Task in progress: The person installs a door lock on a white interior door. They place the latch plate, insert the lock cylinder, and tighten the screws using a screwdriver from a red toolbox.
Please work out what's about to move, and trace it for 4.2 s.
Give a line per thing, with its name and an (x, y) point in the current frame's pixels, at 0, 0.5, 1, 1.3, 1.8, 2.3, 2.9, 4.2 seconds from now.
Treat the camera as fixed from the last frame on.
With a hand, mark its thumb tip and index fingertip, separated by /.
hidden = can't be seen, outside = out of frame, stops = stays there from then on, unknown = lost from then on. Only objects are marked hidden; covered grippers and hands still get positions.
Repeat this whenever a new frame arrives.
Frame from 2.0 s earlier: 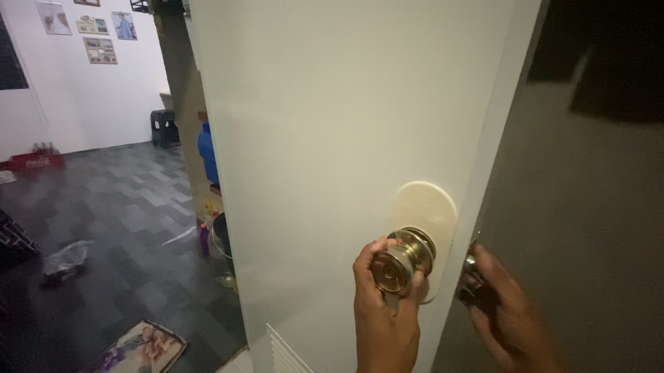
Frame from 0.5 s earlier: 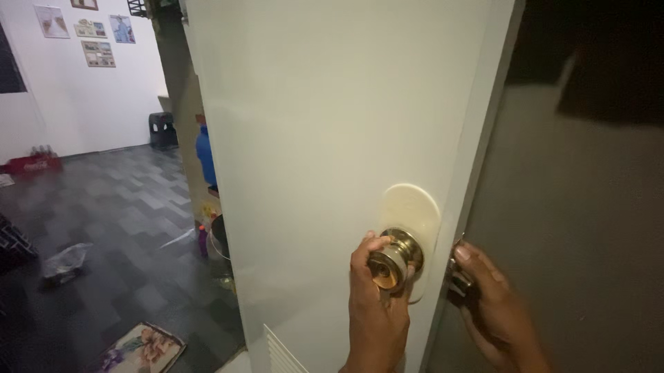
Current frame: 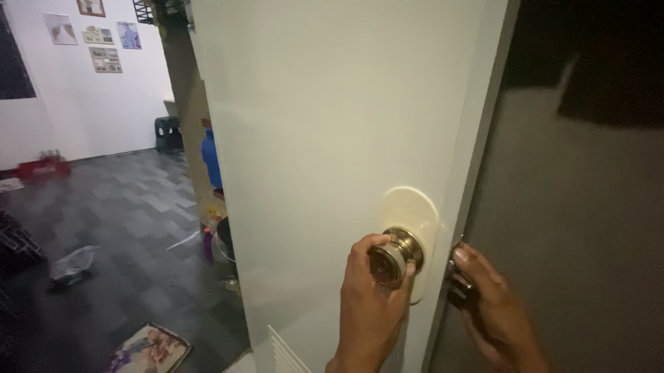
white door: (332, 176) (322, 173) (292, 169) (262, 168) (210, 168) (146, 170) (74, 170) outside
brass doorknob with lock spindle: (393, 259) (374, 255) (300, 255) (246, 263) (177, 271) (180, 279) (72, 308) (5, 303)
left hand: (412, 268)/(385, 237) (392, 262)/(366, 223) (315, 264)/(285, 266) (261, 278)/(264, 279) (197, 308)/(189, 292) (158, 319)/(94, 294) (11, 340)/outside outside
right hand: (459, 246)/(441, 253) (438, 246)/(420, 243) (386, 253)/(362, 253) (325, 278)/(320, 267) (261, 320)/(252, 282) (206, 298)/(226, 278) (62, 327)/(103, 289) outside

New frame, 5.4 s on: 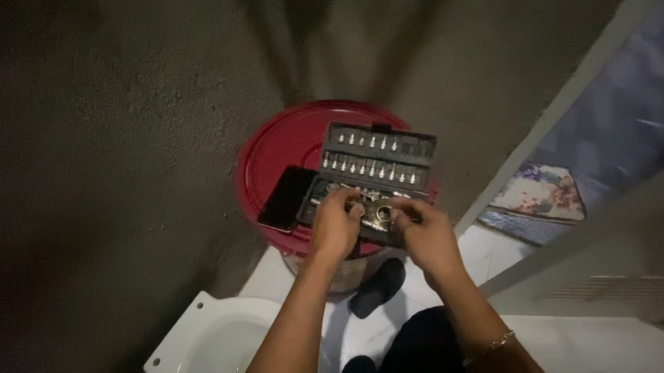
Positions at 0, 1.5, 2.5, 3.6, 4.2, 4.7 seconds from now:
metal mounting ring plate: (363, 210) (336, 189) hidden hidden hidden hidden
metal screwdriver: hidden hidden (343, 191) (381, 197) (387, 198) (386, 210)
round brass cover plate: (383, 214) (369, 212) hidden hidden (383, 223) (383, 223)
left hand: (359, 206)/(355, 191) (321, 185)/(323, 173) (337, 216)/(328, 213) (338, 200)/(334, 199) (337, 208)/(337, 212) (343, 202)/(339, 203)
right hand: (394, 213)/(392, 204) (372, 187)/(367, 183) (360, 205)/(359, 202) (385, 196)/(377, 200) (390, 201)/(382, 197) (393, 193)/(380, 188)

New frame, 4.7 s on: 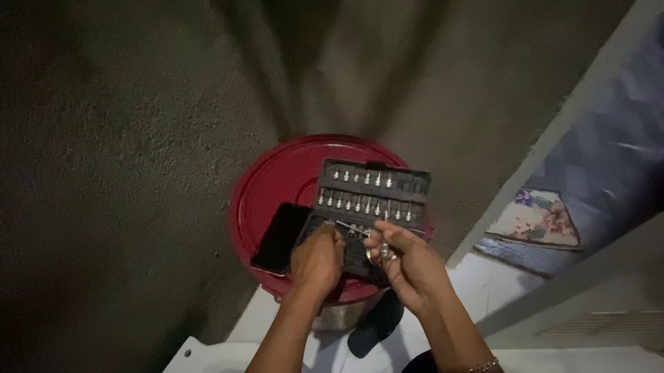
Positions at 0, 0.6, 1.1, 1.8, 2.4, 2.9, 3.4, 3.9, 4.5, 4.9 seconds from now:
metal mounting ring plate: hidden (354, 249) (398, 237) (566, 239) outside outside outside outside outside outside
metal screwdriver: (385, 249) (412, 221) (483, 190) outside outside outside outside outside outside outside
left hand: (341, 240)/(337, 241) (359, 199)/(372, 202) (400, 183)/(413, 186) (622, 170)/(628, 171) outside outside outside outside outside outside
right hand: (391, 231)/(378, 225) (421, 221)/(402, 201) (471, 192)/(456, 197) outside/(634, 171) outside outside outside outside outside outside

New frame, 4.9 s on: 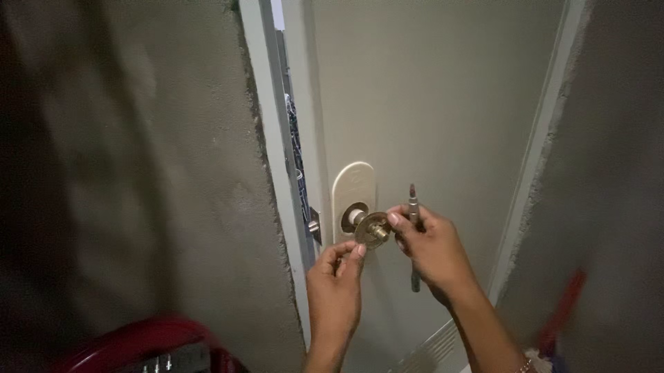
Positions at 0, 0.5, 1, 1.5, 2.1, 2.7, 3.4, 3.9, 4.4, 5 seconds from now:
metal mounting ring plate: (373, 230) (364, 222) (352, 221) stops
metal screwdriver: (415, 236) (393, 197) (380, 201) (429, 230) (406, 216) (399, 205) (394, 206) stops
left hand: (361, 251)/(358, 255) (350, 247)/(315, 244) (359, 242)/(356, 242) (361, 243)/(354, 238) (341, 230)/(360, 244) (347, 227)/(362, 239) (355, 224)/(357, 242) (354, 224)/(362, 239) (355, 224)/(357, 243) (356, 224)/(365, 231)
right hand: (391, 215)/(384, 220) (376, 201)/(375, 204) (364, 203)/(365, 203) (405, 211)/(404, 208) (383, 219)/(381, 221) (374, 207)/(375, 207) (370, 212)/(371, 212) (362, 208)/(364, 210) (361, 204)/(361, 213) (369, 206)/(375, 211)

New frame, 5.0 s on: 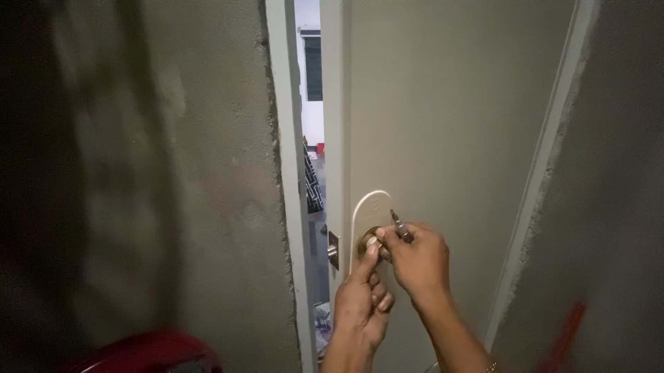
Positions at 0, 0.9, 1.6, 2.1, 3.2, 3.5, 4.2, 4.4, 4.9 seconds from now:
metal screwdriver: (405, 233) (394, 235) (395, 238) (394, 239) (394, 242) (391, 236) (389, 244) (391, 244) (399, 245)
left hand: (370, 248)/(378, 254) (370, 245)/(378, 252) (370, 247)/(374, 262) (371, 253)/(376, 264) (365, 255)/(377, 257) (366, 255)/(372, 274) (368, 260)/(376, 270) stops
right hand: (383, 231)/(388, 236) (376, 232)/(383, 232) (376, 234)/(383, 235) (376, 236)/(390, 239) (379, 237)/(387, 241) (378, 232)/(384, 238) (379, 246)/(380, 243) (374, 244)/(379, 236) (377, 239)/(386, 236)

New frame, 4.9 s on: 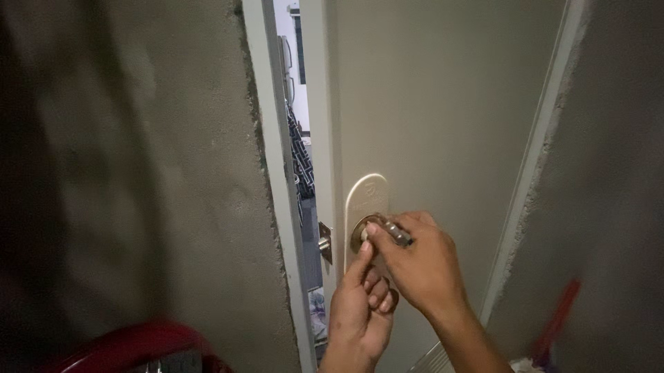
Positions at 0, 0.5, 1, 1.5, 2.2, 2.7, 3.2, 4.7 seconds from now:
metal screwdriver: (399, 234) (432, 243) (438, 284) (432, 285) (429, 277) (431, 278) (418, 255) (415, 251)
left hand: (365, 248)/(373, 258) (393, 254)/(402, 259) (397, 244)/(410, 253) (389, 246)/(407, 249) (399, 252)/(411, 265) (407, 251)/(424, 259) (389, 234)/(412, 238) (396, 241)/(414, 250)
right hand: (375, 227)/(385, 223) (419, 251)/(426, 226) (427, 291)/(433, 266) (426, 290)/(424, 262) (435, 291)/(435, 281) (435, 290)/(439, 275) (425, 271)/(430, 248) (417, 272)/(430, 268)

